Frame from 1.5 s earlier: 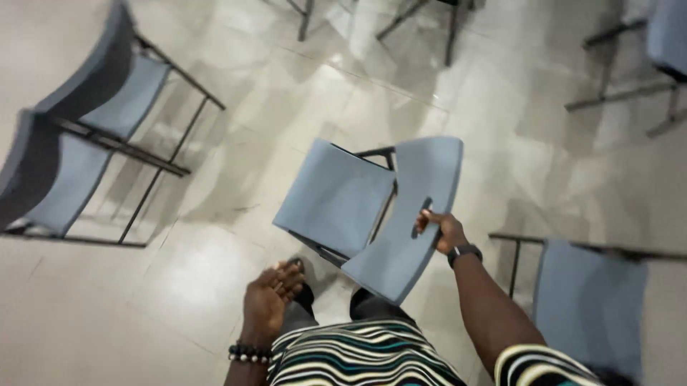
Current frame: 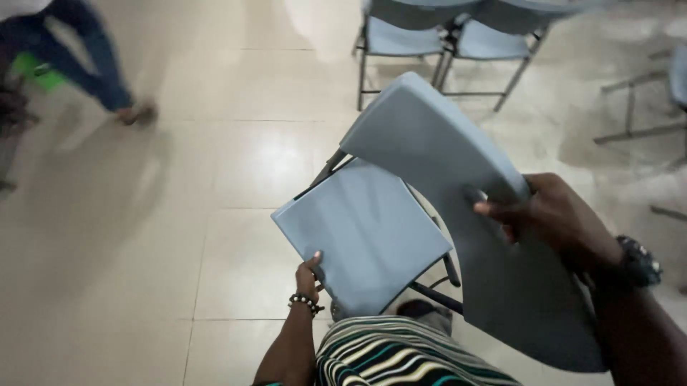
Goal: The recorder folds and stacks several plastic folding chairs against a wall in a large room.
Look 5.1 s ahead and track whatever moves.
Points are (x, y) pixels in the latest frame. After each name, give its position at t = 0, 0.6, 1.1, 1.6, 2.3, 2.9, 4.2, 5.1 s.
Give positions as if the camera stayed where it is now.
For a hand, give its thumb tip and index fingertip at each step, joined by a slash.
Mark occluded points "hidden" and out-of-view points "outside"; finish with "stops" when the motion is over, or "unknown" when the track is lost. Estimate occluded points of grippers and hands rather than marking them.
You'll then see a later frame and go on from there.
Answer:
blue-grey plastic folding chair: (424, 220) (357, 239) (304, 233) (241, 249) (159, 167) (84, 62) outside outside
left hand: (324, 255)/(326, 258) (338, 240)/(351, 245) (287, 249)/(311, 244) (201, 298)/(160, 306) (102, 204)/(78, 183) (53, 85)/(38, 76) outside outside
right hand: (478, 201)/(495, 211) (366, 263)/(368, 235) (304, 239)/(295, 217) (242, 250)/(259, 229) (162, 153)/(158, 150) (103, 47)/(87, 41) outside outside

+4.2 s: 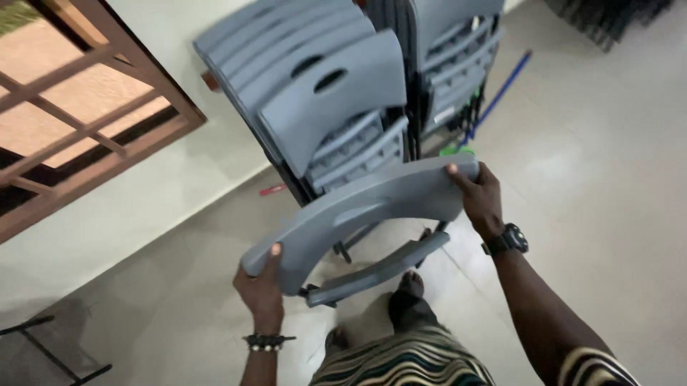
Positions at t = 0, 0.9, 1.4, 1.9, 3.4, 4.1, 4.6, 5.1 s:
blue-grey plastic folding chair: (365, 231) (382, 199) (348, 189) (371, 154) (381, 158) (384, 157) (394, 133) (393, 116)
left hand: (275, 248)/(266, 247) (303, 211)/(293, 217) (289, 207)/(266, 203) (316, 159)/(286, 132) (335, 166)/(305, 116) (344, 164)/(302, 113) (358, 113)/(318, 78) (351, 76)/(326, 54)
right hand: (448, 170)/(455, 165) (437, 130)/(439, 130) (403, 173)/(406, 164) (379, 143)/(400, 121) (406, 125)/(428, 91) (434, 139)/(456, 108) (426, 151)/(459, 132) (442, 121)/(456, 106)

